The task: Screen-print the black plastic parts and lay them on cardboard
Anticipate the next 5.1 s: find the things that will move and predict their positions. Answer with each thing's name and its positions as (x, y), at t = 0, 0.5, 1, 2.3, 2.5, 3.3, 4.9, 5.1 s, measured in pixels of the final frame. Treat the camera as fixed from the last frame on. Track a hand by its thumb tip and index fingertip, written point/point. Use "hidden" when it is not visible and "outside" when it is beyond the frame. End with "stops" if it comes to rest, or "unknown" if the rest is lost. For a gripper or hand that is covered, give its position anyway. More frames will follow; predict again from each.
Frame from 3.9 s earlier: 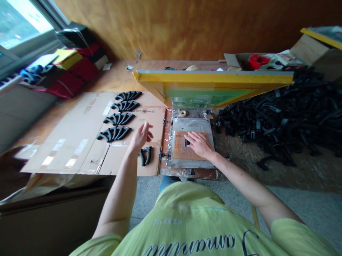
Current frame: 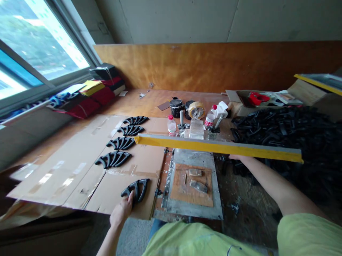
yellow-edged screen printing frame: hidden (203, 138) (203, 138) (205, 142) (196, 178) (192, 176) (208, 129) (208, 129)
curved black plastic part: (130, 190) (131, 189) (131, 190) (127, 200) (126, 203) stops
curved black plastic part: hidden hidden hidden (197, 186) hidden hidden (115, 206) (115, 210)
left hand: (126, 203)/(133, 193) (134, 191)/(131, 200) (134, 191)/(131, 199) (145, 139)/(164, 140) (155, 175)/(165, 174) (167, 185)/(167, 178) (125, 194)/(129, 201) unknown

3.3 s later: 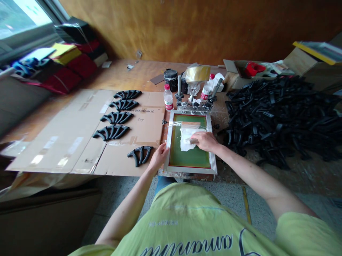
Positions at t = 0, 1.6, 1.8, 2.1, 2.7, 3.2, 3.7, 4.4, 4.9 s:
yellow-edged screen printing frame: (190, 142) (207, 92) (207, 92) (207, 92) (192, 142) (191, 142) (191, 142) (205, 92) (205, 93)
curved black plastic part: hidden (224, 133) (226, 131) (191, 142) hidden hidden hidden (193, 142) (147, 157)
left hand: (169, 148)/(168, 144) (130, 158)/(135, 165) unknown
right hand: (196, 143)/(192, 144) (224, 132)/(227, 130) (226, 135)/(228, 130) (195, 143)/(189, 141) (213, 124)/(212, 116) (196, 145)/(192, 146) (192, 144)/(188, 140) (196, 143)/(199, 143) (212, 144)/(212, 143)

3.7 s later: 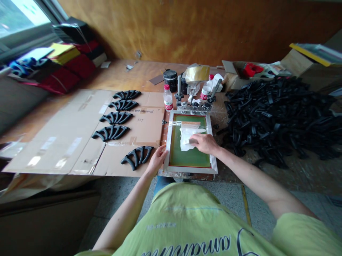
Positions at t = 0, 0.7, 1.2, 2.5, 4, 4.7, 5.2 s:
yellow-edged screen printing frame: (190, 142) (205, 92) (205, 93) (205, 93) (199, 127) (190, 142) (190, 141)
small inky squeegee: (192, 140) hidden hidden hidden hidden (191, 149) (190, 141)
curved black plastic part: (148, 153) (148, 153) (148, 153) (148, 151) (116, 150) stops
curved black plastic part: (142, 154) hidden hidden (143, 152) (110, 151) stops
curved black plastic part: (135, 156) (135, 156) (135, 156) (136, 153) (103, 152) stops
curved black plastic part: (129, 160) (129, 160) (129, 160) (126, 156) (96, 154) stops
curved black plastic part: hidden (192, 142) (147, 157) (121, 162) (88, 157) stops
left hand: (169, 150)/(167, 146) (157, 103)/(166, 103) (146, 153)/(152, 156) (149, 158)/(141, 156) (152, 117)/(163, 121) (170, 149)/(167, 143) (170, 148)/(167, 142)
right hand: (192, 143)/(188, 140) (196, 143)/(199, 143) (211, 144)/(211, 143) (195, 144)/(189, 141) (219, 127)/(217, 127) (196, 147)/(192, 149) (190, 144)/(187, 141)

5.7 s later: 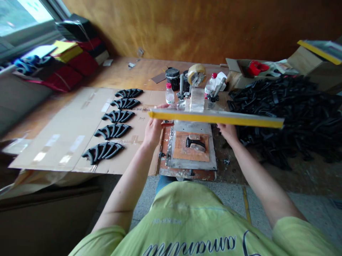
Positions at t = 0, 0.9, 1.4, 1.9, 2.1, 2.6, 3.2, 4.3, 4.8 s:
yellow-edged screen printing frame: (196, 126) (204, 91) (204, 91) (193, 142) (192, 141) (191, 141) (195, 141) (209, 91) (209, 91)
small inky squeegee: hidden hidden hidden hidden (193, 126) (193, 141) hidden hidden hidden
curved black plastic part: (196, 142) (147, 147) (150, 152) stops
curved black plastic part: hidden (236, 145) (194, 143) hidden hidden hidden hidden (138, 152) (145, 154)
curved black plastic part: hidden hidden hidden hidden hidden hidden hidden (231, 138) (200, 141)

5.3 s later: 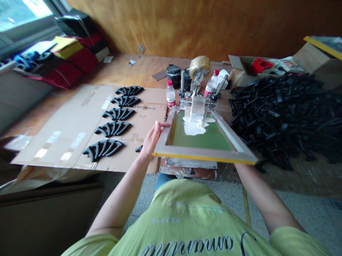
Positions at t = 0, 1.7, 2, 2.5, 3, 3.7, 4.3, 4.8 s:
yellow-edged screen printing frame: (199, 134) (208, 102) (210, 88) (210, 88) (210, 88) (197, 140) (193, 140) (193, 140)
small inky squeegee: hidden hidden hidden hidden hidden hidden (193, 149) (191, 133)
curved black plastic part: hidden (196, 141) (194, 140) (134, 152) (137, 157) stops
curved black plastic part: hidden hidden hidden (228, 137) (209, 136) hidden hidden hidden
left hand: (160, 123)/(169, 124) (150, 94)/(168, 97) (179, 124)/(184, 128) (138, 150)/(143, 157) (149, 137)/(147, 141) (164, 140)/(169, 138) (170, 151)/(169, 146) (171, 151)/(168, 145)

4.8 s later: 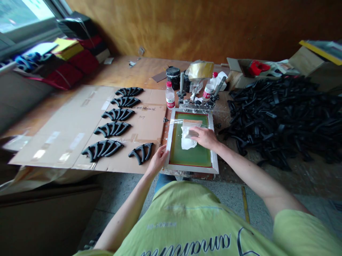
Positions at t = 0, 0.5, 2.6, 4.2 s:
yellow-edged screen printing frame: (191, 140) (206, 109) (195, 139) (203, 122)
left hand: (170, 151)/(168, 146) (157, 102)/(169, 103) (163, 135)/(168, 134) (155, 112)/(167, 112)
right hand: (192, 138)/(188, 132) (212, 130)/(215, 130) (219, 131)/(216, 132) (214, 125)/(213, 129)

